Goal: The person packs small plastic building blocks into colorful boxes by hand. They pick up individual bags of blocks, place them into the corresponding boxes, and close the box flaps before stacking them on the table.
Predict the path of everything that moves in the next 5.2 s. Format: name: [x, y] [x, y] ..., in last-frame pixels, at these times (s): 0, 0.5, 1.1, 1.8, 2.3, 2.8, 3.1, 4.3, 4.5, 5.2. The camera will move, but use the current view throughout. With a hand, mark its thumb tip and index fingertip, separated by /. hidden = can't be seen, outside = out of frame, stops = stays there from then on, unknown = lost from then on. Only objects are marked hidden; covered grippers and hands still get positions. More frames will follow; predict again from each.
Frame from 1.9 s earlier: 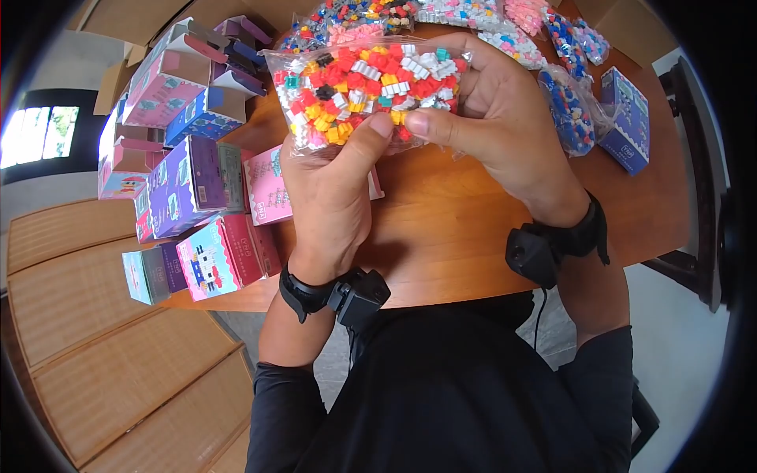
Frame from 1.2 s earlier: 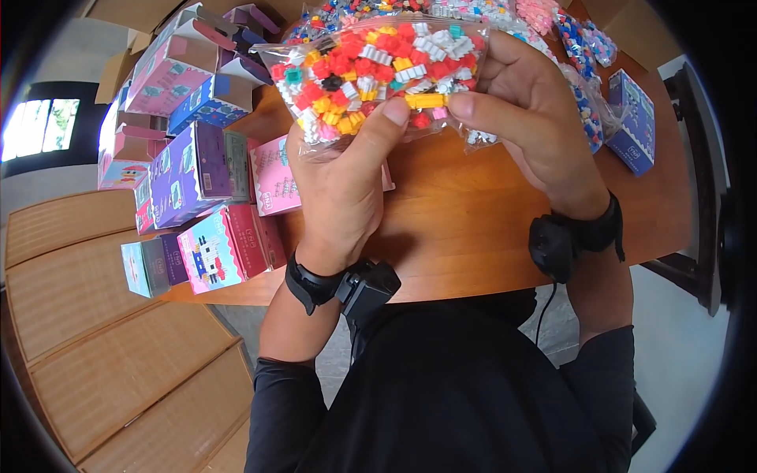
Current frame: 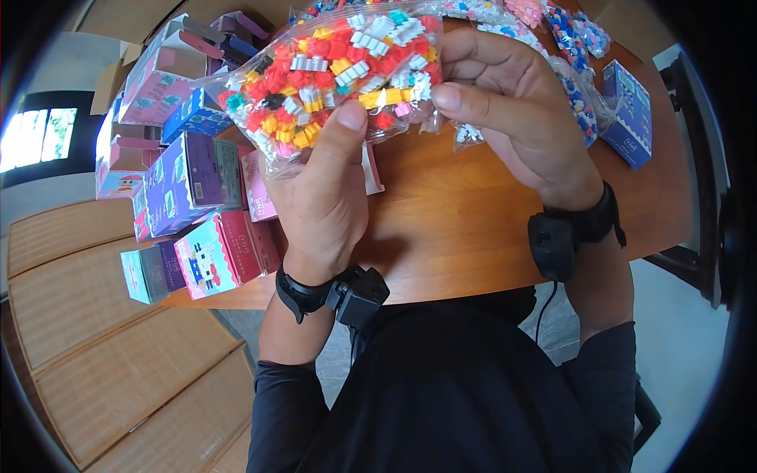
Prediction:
clear bag of red, yellow and white blocks: [328, 80] [341, 79] [358, 80] [374, 85] [435, 97] [426, 159] [403, 150] [386, 137] [382, 149] [386, 143]
left hand: [354, 105]/[316, 62] [367, 111]/[321, 65] [373, 115]/[332, 64] [381, 114]/[357, 68] [376, 97]/[346, 66] [449, 191]/[450, 145] [424, 168]/[425, 139] [422, 153]/[401, 102] [408, 164]/[400, 103] [412, 155]/[403, 102]
right hand: [449, 95]/[413, 54] [435, 91]/[415, 44] [423, 106]/[398, 53] [447, 113]/[412, 57] [483, 113]/[460, 66] [465, 151]/[422, 83] [431, 130]/[407, 84] [403, 117]/[423, 91] [408, 128]/[423, 95] [408, 118]/[435, 102]

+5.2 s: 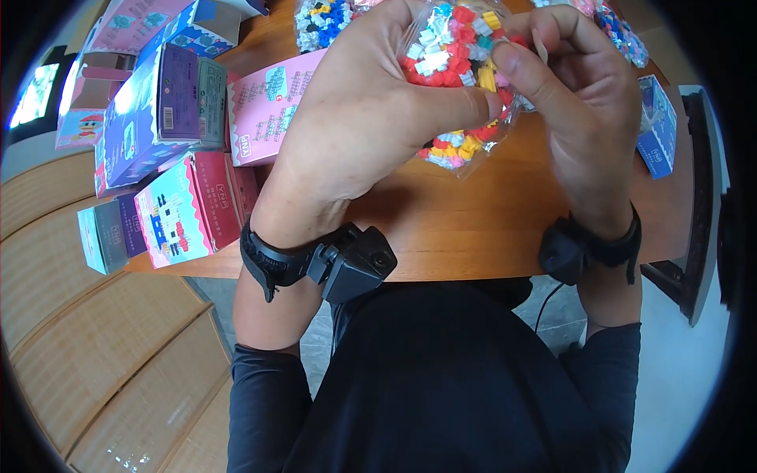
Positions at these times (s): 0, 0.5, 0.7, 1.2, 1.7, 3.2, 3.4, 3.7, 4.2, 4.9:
clear bag of red, yellow and white blocks: [461, 78] [454, 78] [455, 78] [462, 82] [466, 86] [482, 101] [476, 99] [488, 95] [496, 92] [437, 54]
left hand: [508, 99]/[491, 36] [493, 118]/[472, 40] [499, 113]/[469, 37] [506, 110]/[470, 41] [504, 123]/[471, 45] [516, 133]/[492, 56] [512, 132]/[486, 48] [524, 134]/[504, 52] [530, 66]/[520, 44] [450, 19]/[443, 14]
right hand: [498, 55]/[534, 49] [495, 65]/[530, 64] [498, 61]/[540, 72] [496, 71]/[521, 47] [495, 78]/[522, 50] [517, 113]/[529, 63] [505, 97]/[518, 51] [534, 55]/[528, 31] [546, 32]/[523, 11] [490, 81]/[467, 73]

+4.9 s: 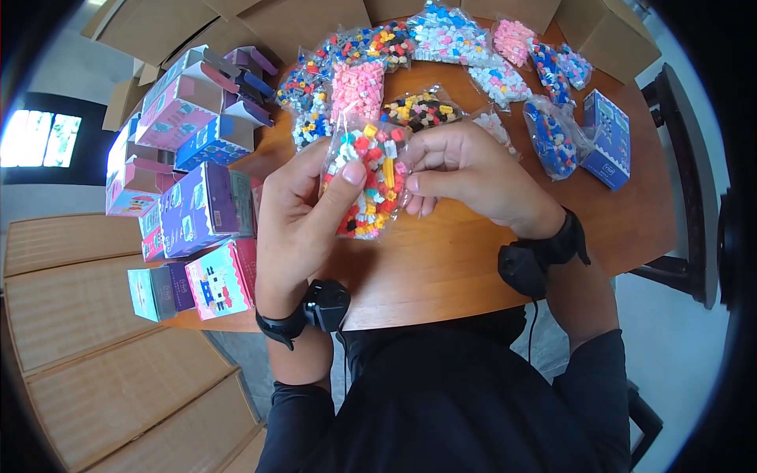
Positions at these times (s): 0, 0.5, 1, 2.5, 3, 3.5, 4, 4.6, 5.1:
clear bag of red, yellow and white blocks: [367, 177] [357, 193] [373, 170] [408, 183] [413, 172] [413, 175] [403, 189] [405, 191] [401, 150]
left hand: [359, 166]/[366, 150] [334, 164]/[349, 139] [339, 151]/[341, 127] [373, 174]/[371, 167] [379, 172]/[377, 169] [380, 173]/[378, 170] [353, 166]/[364, 167] [357, 158]/[382, 165] [335, 140]/[358, 131]
right hand: [407, 182]/[396, 176] [402, 203]/[385, 185] [411, 178]/[409, 105] [412, 185]/[410, 132] [420, 181]/[424, 122] [420, 173]/[427, 129] [414, 185]/[409, 133] [418, 187]/[409, 134] [427, 136]/[415, 108]

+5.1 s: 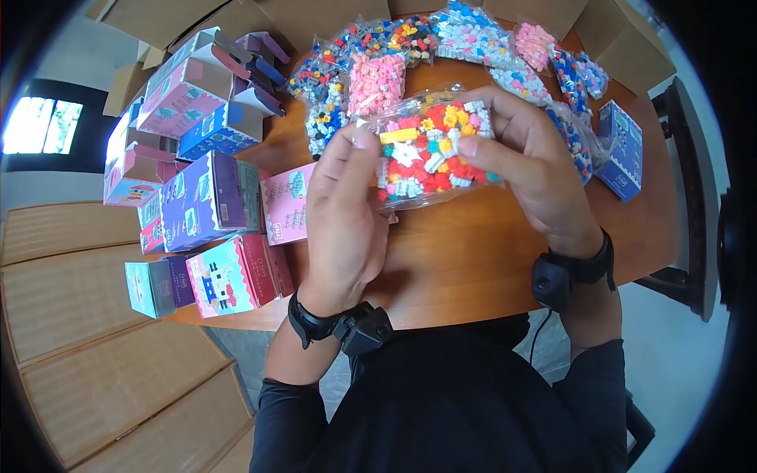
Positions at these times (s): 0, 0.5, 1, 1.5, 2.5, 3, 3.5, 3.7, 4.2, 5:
clear bag of red, yellow and white blocks: [433, 150] [446, 164] [481, 146] [513, 141] [478, 149] [413, 101] [425, 111] [424, 117] [418, 116] [413, 116]
left hand: [363, 134]/[387, 126] [375, 145]/[382, 133] [414, 153]/[419, 155] [433, 171]/[448, 169] [454, 218]/[468, 180] [377, 142]/[415, 134] [418, 171]/[423, 175] [419, 173]/[421, 178] [420, 166]/[410, 143] [422, 163]/[423, 140]
right hand: [464, 138]/[448, 107] [475, 126]/[454, 94] [508, 101]/[485, 63] [547, 95]/[516, 36] [466, 83]/[440, 23] [453, 88]/[444, 100] [462, 94]/[445, 100] [453, 102]/[445, 121] [445, 108]/[441, 126] [448, 118]/[449, 114]

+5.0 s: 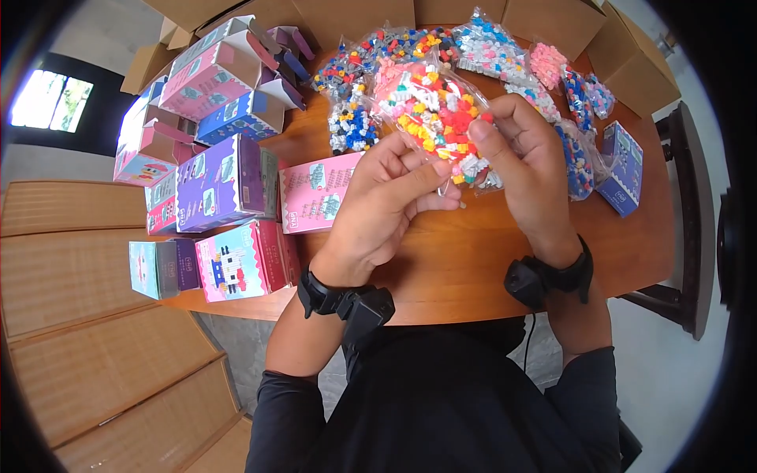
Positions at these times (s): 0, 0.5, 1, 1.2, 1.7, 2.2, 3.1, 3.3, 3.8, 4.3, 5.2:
clear bag of red, yellow and white blocks: [441, 121] [420, 118] [422, 126] [421, 136] [426, 128] [401, 120] [399, 117] [388, 119] [393, 119] [399, 123] [404, 116]
left hand: [446, 163]/[447, 143] [426, 161]/[429, 134] [427, 169]/[435, 145] [426, 179]/[441, 152] [433, 175]/[436, 152] [421, 160]/[415, 130] [428, 158]/[433, 136] [416, 155]/[417, 133] [422, 147]/[421, 141] [426, 153]/[416, 139] [412, 152]/[413, 129]
right hand: [473, 125]/[473, 122] [454, 145]/[447, 137] [464, 140]/[452, 145] [461, 150]/[452, 156] [479, 122]/[458, 124] [451, 158]/[460, 90] [441, 163]/[439, 136] [434, 169]/[433, 135] [451, 154]/[447, 143] [451, 164]/[458, 157] [451, 150]/[441, 134]

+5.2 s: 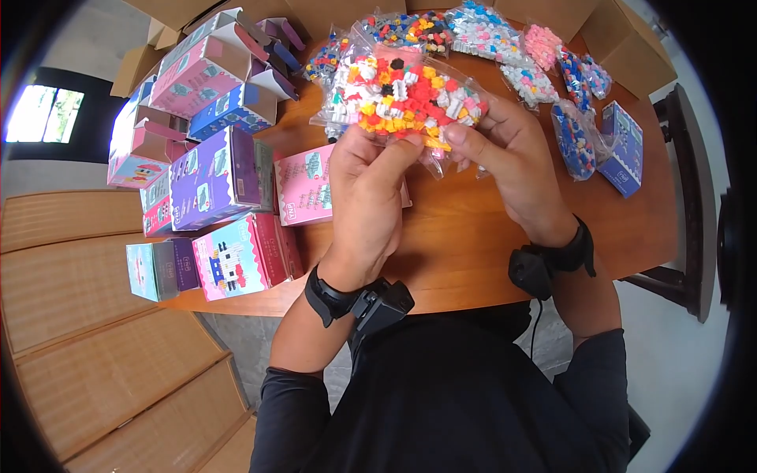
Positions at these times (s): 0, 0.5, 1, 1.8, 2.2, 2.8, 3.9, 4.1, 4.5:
clear bag of red, yellow and white blocks: [400, 97] [410, 88] [411, 85] [410, 86] [409, 79] [412, 82] [406, 95] [403, 100] [404, 106]
left hand: [410, 133]/[409, 110] [434, 129]/[408, 92] [417, 124]/[410, 108] [427, 129]/[429, 142] [407, 133]/[428, 135] [433, 155]/[434, 147] [436, 166]/[424, 159] [433, 171]/[425, 166] [434, 177]/[426, 163]
right hand: [451, 128]/[439, 114] [461, 126]/[446, 104] [462, 132]/[449, 91] [455, 138]/[449, 97] [468, 133]/[451, 100] [473, 148]/[456, 84] [472, 160]/[465, 73] [468, 166]/[469, 71] [476, 170]/[482, 87]

